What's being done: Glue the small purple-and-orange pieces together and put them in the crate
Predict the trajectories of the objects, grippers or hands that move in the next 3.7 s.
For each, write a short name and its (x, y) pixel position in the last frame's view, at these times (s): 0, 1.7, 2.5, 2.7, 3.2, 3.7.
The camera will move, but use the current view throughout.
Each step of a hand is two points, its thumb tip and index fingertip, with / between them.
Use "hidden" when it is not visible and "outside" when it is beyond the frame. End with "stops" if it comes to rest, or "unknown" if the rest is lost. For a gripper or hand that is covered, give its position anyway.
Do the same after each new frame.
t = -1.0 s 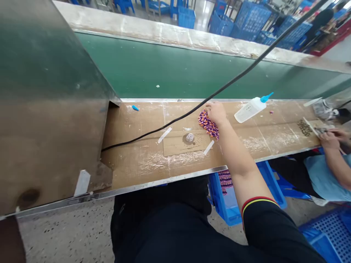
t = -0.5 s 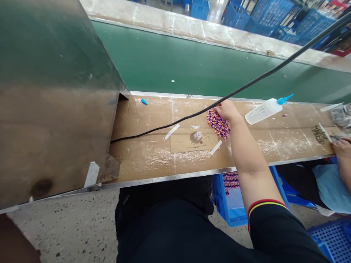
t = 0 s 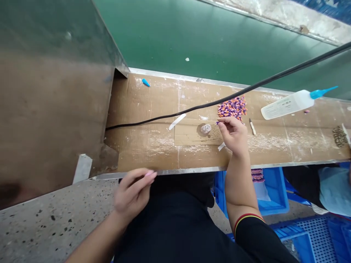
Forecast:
small purple-and-orange piece: (218, 123) (195, 151) (187, 154) (185, 155) (180, 152) (176, 151)
small pink piece: hidden (178, 153) (177, 152) (176, 151) (171, 151) (173, 150)
right hand: (220, 123)/(216, 122) (199, 152)/(195, 150) (190, 155)/(186, 152) (189, 155)/(184, 152) (180, 154)/(178, 151) (178, 153)/(175, 151)

